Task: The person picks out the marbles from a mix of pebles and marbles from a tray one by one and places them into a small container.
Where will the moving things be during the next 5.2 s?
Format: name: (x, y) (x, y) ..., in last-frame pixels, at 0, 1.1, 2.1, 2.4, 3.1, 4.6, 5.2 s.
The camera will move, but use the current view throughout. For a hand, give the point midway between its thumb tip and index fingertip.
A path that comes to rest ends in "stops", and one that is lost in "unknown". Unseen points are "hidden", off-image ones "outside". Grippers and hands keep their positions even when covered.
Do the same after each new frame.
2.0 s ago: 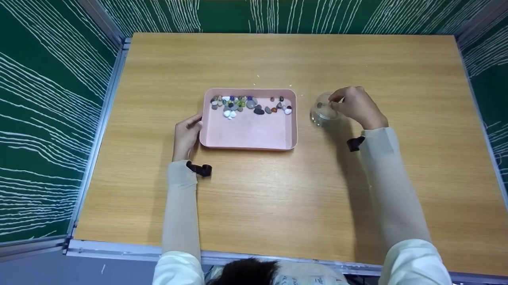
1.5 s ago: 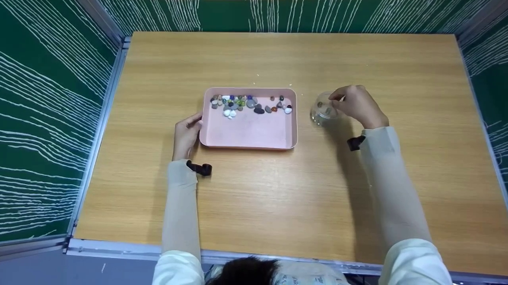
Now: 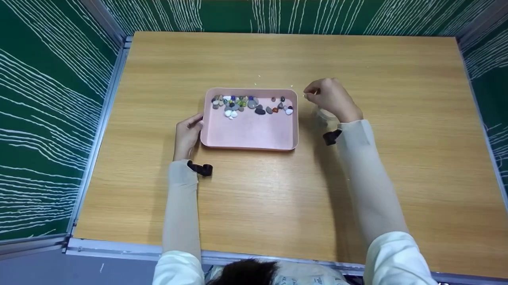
right hand: (315, 95) (276, 93) (258, 97) (255, 97) (252, 102) (253, 100) (260, 99)

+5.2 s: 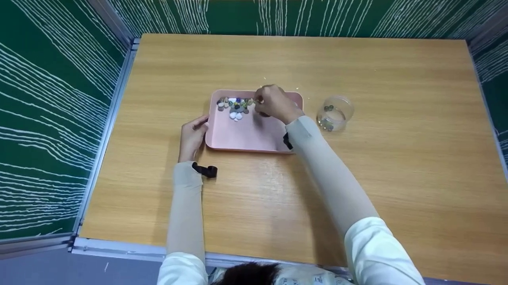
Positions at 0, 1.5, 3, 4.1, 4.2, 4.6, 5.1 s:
green glass marble: (256, 101) (305, 102) (339, 109) (340, 110) (340, 110) (341, 109) hidden
right hand: (265, 103) (314, 102) (349, 110) stops

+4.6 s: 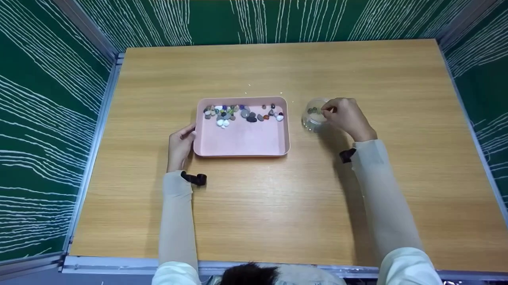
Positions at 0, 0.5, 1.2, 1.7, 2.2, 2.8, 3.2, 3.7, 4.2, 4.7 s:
right hand: (332, 111) (331, 110) (309, 101) (287, 99) (261, 100) (244, 106) (241, 109) (241, 110) stops

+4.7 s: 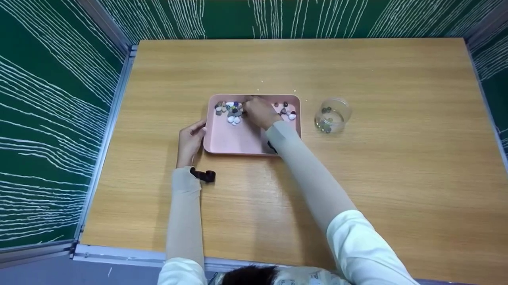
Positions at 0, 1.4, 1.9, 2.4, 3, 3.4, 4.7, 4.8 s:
yellow-green glass marble: hidden (250, 104) (261, 102) (275, 101) (302, 99) (317, 100) (334, 106) (334, 106)
right hand: (256, 110) (262, 106) (271, 104) (285, 102) (312, 100) (327, 99) (346, 108) (347, 108)

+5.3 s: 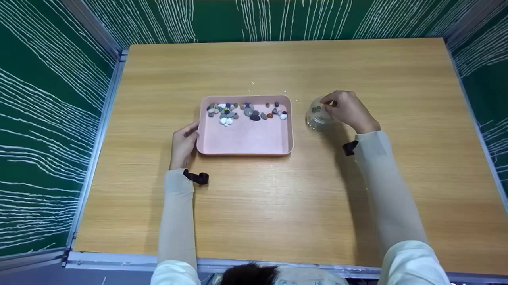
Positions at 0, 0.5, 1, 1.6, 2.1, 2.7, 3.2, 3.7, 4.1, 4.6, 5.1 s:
yellow-green glass marble: (322, 104) hidden hidden hidden hidden (328, 127) stops
right hand: (333, 105) (331, 103) (325, 100) (300, 92) (276, 91) (263, 100) (257, 104) (258, 104) (260, 105) stops

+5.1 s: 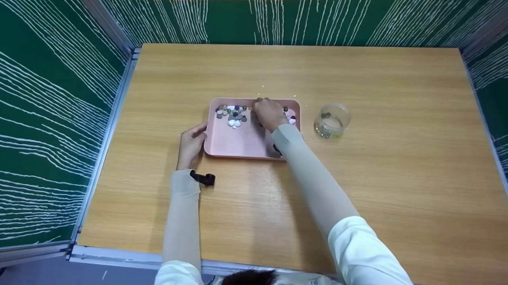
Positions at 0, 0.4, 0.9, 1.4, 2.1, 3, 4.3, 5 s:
dark blue marble: hidden hidden hidden hidden hidden (273, 104) (308, 103) (331, 109)
right hand: (268, 112) (269, 113) (271, 110) (267, 111) (271, 111) (283, 104) (318, 103) (340, 109)

